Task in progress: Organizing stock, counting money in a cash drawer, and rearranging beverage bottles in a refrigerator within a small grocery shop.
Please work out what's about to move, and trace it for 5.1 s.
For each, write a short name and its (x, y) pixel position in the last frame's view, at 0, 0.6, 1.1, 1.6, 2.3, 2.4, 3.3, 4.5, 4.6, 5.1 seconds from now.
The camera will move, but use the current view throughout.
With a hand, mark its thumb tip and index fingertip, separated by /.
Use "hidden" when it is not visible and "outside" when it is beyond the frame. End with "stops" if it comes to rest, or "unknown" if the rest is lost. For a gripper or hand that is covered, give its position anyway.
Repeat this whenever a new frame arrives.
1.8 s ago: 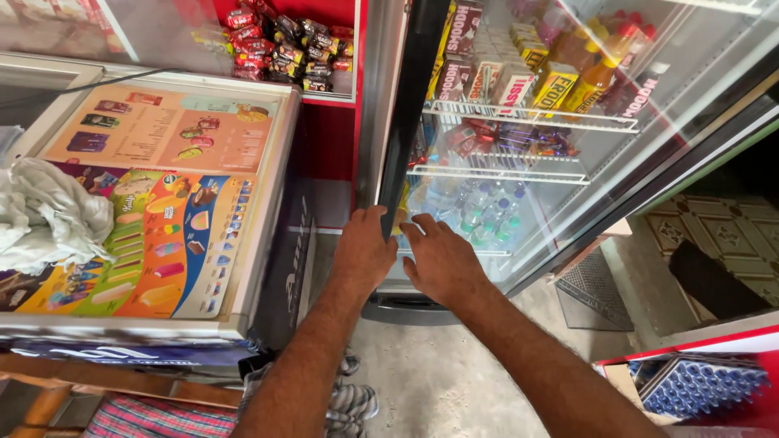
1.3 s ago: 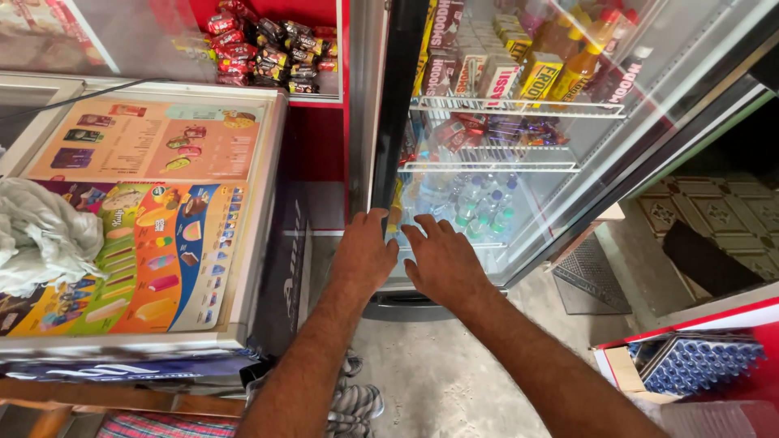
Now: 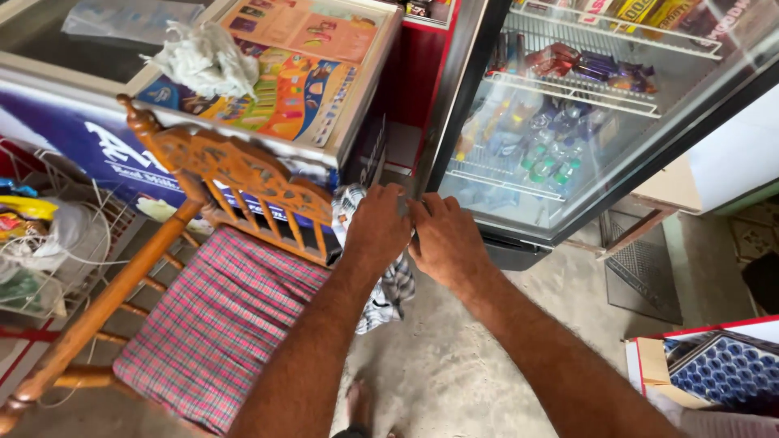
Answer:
carved wooden chair with plaid cushion: (225, 262) (225, 262) (225, 262) (225, 262) (225, 262) (225, 262) (225, 262) (289, 257) (278, 256) (230, 260)
left hand: (407, 220)/(401, 191) (281, 306)/(276, 276) (176, 345)/(171, 311) (194, 255)/(190, 224) (196, 271)/(199, 244) (191, 281)/(194, 256) (225, 212)/(220, 179) (251, 163)/(239, 147) (240, 163)/(227, 147) (161, 172)/(148, 161)
right hand: (415, 241)/(414, 202) (296, 331)/(299, 285) (196, 374)/(202, 325) (205, 272)/(214, 230) (209, 289)/(226, 251) (203, 298)/(220, 261) (225, 223)/(245, 189) (250, 204)/(272, 154) (240, 205)/(260, 154) (162, 203)/(174, 161)

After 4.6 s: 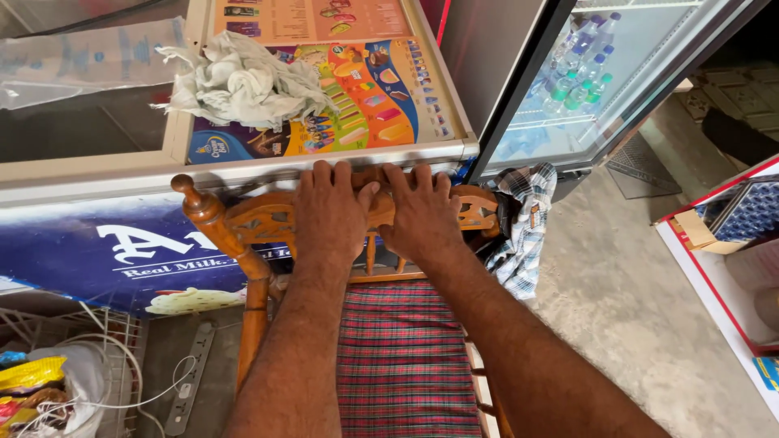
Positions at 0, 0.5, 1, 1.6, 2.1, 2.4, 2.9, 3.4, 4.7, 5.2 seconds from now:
carved wooden chair with plaid cushion: (375, 280) (322, 312) (296, 331) (294, 326) (291, 327) (294, 326) (293, 328) (290, 331) (292, 333) (285, 335)
left hand: (379, 185)/(346, 174) (293, 235)/(261, 229) (247, 258)/(218, 256) (244, 250)/(216, 245) (240, 248)/(215, 245) (245, 254)/(221, 249) (247, 252)/(211, 251) (250, 244)/(213, 255) (248, 244)/(237, 265) (249, 249)/(239, 262)
right hand: (386, 235)/(391, 166) (308, 272)/(308, 214) (266, 298)/(263, 236) (257, 260)/(270, 230) (242, 256)/(271, 224) (245, 264)/(278, 231) (273, 266)/(249, 249) (251, 270)/(270, 239) (245, 270)/(277, 238) (245, 282)/(264, 253)

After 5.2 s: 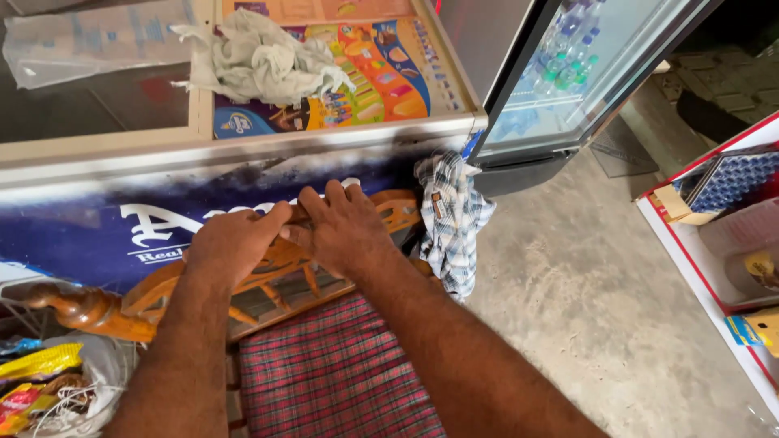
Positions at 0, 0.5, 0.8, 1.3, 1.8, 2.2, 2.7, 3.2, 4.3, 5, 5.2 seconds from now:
carved wooden chair with plaid cushion: (304, 304) (297, 307) (294, 309) (290, 310) (289, 308) (289, 308) (296, 310) (299, 307) (304, 331) stops
left hand: (285, 209)/(268, 227) (277, 233)/(268, 234) (274, 217)/(261, 242) (273, 233)/(263, 237) (272, 218)/(256, 244) (274, 215)/(258, 246) (283, 216)/(261, 229) (273, 209)/(266, 208) (340, 290)/(311, 248) (473, 313)/(446, 275) (541, 309)/(519, 275)
right hand: (284, 238)/(297, 213) (275, 236)/(299, 212) (275, 238)/(298, 214) (270, 239)/(296, 215) (268, 237)/(298, 211) (266, 237)/(299, 210) (277, 254)/(287, 226) (312, 276)/(301, 189) (418, 334)/(389, 257) (560, 349)/(547, 306) (632, 348)/(624, 308)

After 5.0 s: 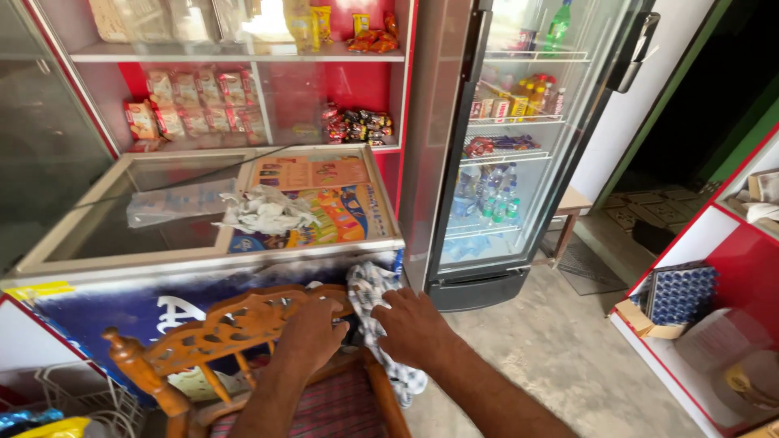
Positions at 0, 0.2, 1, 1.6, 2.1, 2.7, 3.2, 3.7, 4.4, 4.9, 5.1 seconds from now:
black-framed glass refrigerator door: (521, 134) (521, 134) (521, 134) (521, 134) (521, 134) (521, 134) (497, 128) (499, 139) (517, 163) (635, 295) (635, 295)
left hand: (347, 327)/(338, 309) (387, 328)/(380, 311) (469, 314)/(460, 297) (476, 283)/(466, 268) (486, 250)/(473, 237) (446, 202)/(437, 192) (433, 183)/(430, 177) (435, 185)/(430, 180) (441, 197)/(436, 195) (453, 208)/(449, 199) (456, 205)/(451, 196)
right hand: (387, 344)/(380, 319) (426, 343)/(421, 321) (496, 333)/(492, 316) (503, 294)/(500, 282) (500, 258)/(494, 246) (458, 208)/(453, 197) (437, 184)/(437, 180) (442, 182)/(443, 180) (449, 201)/(448, 200) (461, 213)/(462, 211) (460, 213)/(460, 206)

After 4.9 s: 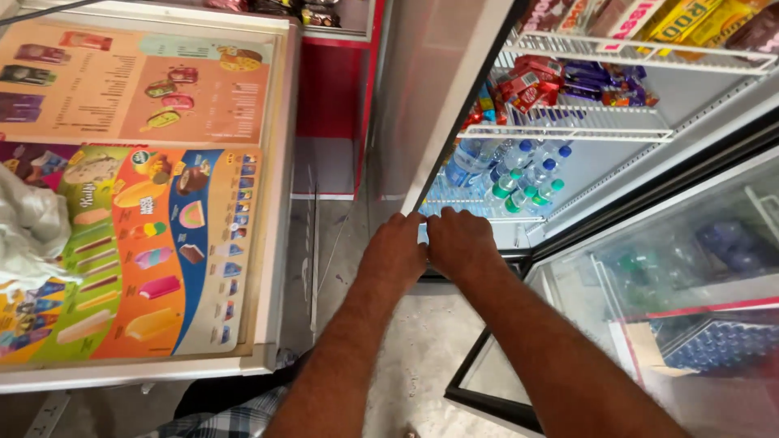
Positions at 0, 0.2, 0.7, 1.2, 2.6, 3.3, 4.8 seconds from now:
large clear water bottle with light blue label: (470, 159) (470, 159) (470, 159) (470, 159) (493, 115) (510, 77) (476, 74)
Frooti mango drink bottle with yellow cap: hidden hidden (435, 158) (435, 158) (444, 118) (449, 119) (434, 110)
left hand: (424, 249)/(423, 222) (433, 244)/(429, 215) (447, 232)/(450, 208) (470, 208)/(466, 183) (458, 145)/(437, 127) (508, 100)/(488, 77) (487, 117)/(441, 110)
right hand: (440, 250)/(444, 242) (439, 247)/(445, 228) (457, 243)/(461, 238) (476, 213)/(482, 188) (480, 116)/(521, 103) (483, 107)/(524, 92) (468, 119)/(493, 83)

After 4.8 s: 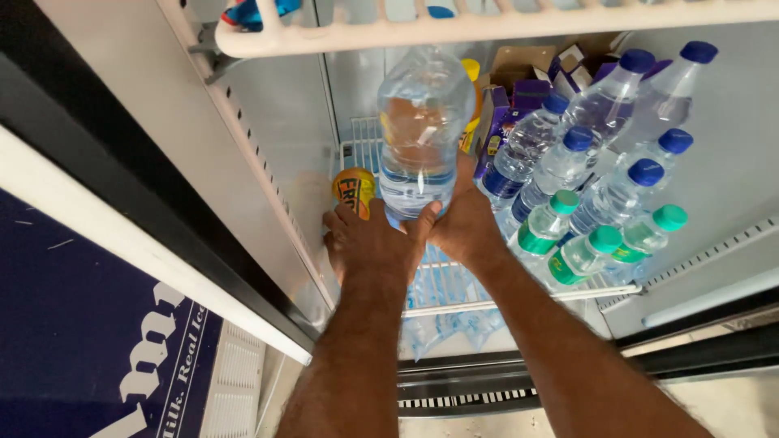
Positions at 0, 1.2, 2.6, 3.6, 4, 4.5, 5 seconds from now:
large clear water bottle with light blue label: (422, 134) (436, 149) (349, 117) (373, 117) (368, 121) stops
Frooti mango drink bottle with yellow cap: (353, 201) (358, 232) (389, 185) (407, 143) (390, 146) stops
left hand: (438, 208)/(367, 199) (462, 190)/(398, 145) (370, 167)/(317, 138) (388, 144)/(346, 145) (405, 167)/(374, 167) (394, 192)/(376, 181) (383, 252)/(357, 230)
right hand: (410, 210)/(446, 146) (389, 293)/(409, 293) (376, 198)/(405, 149) (402, 178)/(430, 154) (404, 179)/(428, 164) (383, 214)/(385, 200) (390, 281)/(392, 238)

